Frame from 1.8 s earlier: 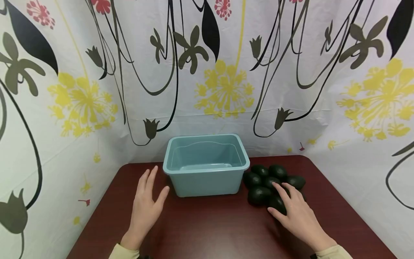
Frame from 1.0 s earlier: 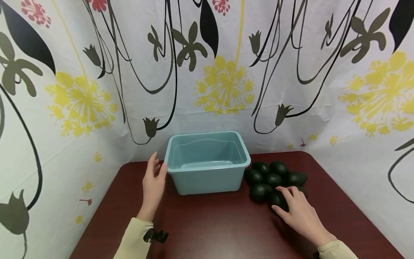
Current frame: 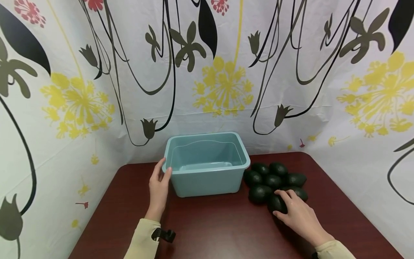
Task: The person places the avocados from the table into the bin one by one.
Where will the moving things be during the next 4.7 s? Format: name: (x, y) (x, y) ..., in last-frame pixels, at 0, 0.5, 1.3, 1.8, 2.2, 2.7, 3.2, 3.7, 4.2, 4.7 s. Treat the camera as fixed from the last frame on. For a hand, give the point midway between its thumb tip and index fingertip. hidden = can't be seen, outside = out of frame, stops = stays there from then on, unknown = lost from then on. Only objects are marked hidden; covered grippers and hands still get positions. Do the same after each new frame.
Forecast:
dark green avocado: (278, 204) (279, 205) (280, 205) (276, 203) (276, 201) (273, 197) (271, 194) (269, 193) (268, 192) (266, 190)
right hand: (278, 203) (278, 205) (279, 204) (276, 201) (275, 200) (272, 196) (270, 192) (269, 190) (267, 189) (265, 188)

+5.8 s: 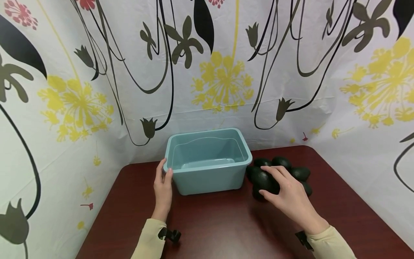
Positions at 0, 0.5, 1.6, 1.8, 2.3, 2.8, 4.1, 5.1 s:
dark green avocado: (266, 182) (263, 179) (261, 173) (260, 172) (257, 168) (254, 163) (249, 155) (237, 143)
right hand: (265, 179) (263, 177) (260, 171) (259, 170) (256, 165) (253, 162) (248, 154) (236, 142)

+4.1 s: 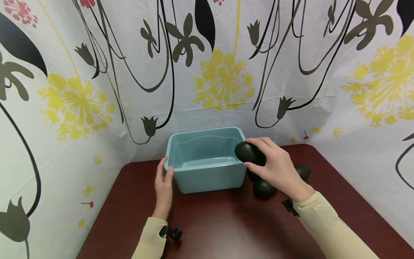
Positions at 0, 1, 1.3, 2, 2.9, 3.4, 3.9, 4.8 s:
dark green avocado: (250, 154) (238, 141) (235, 137) (228, 133) (222, 142) (222, 144) (221, 148) (220, 150)
right hand: (249, 153) (237, 141) (233, 136) (225, 132) (220, 141) (222, 143) (222, 147) (220, 150)

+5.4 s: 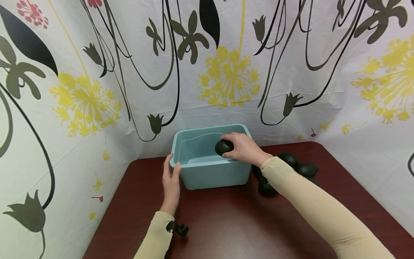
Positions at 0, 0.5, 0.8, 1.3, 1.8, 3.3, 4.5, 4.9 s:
dark green avocado: (225, 148) (226, 150) (228, 153) (231, 160) stops
right hand: (225, 147) (226, 149) (226, 149) (227, 146) (228, 144) (250, 149) (265, 172) (265, 180)

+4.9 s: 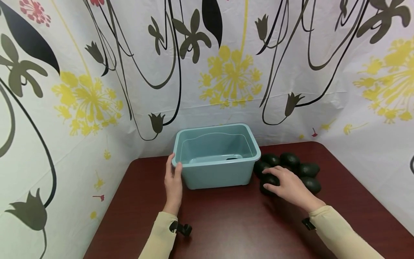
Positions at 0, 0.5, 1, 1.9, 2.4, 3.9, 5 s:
right hand: (267, 179) (269, 183) (270, 184) (267, 185) (268, 187) stops

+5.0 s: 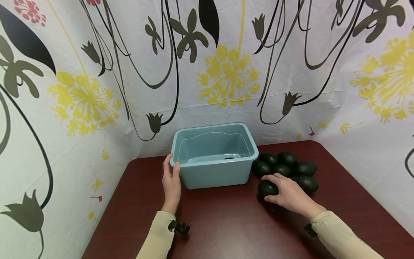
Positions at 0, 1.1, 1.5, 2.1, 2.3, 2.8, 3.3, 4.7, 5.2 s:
dark green avocado: (268, 189) (268, 187) (269, 188) (269, 185) (269, 185) (269, 184) (267, 183) (264, 176) (262, 172)
right hand: (267, 189) (267, 186) (267, 186) (267, 185) (267, 184) (267, 182) (265, 181) (261, 175) (259, 171)

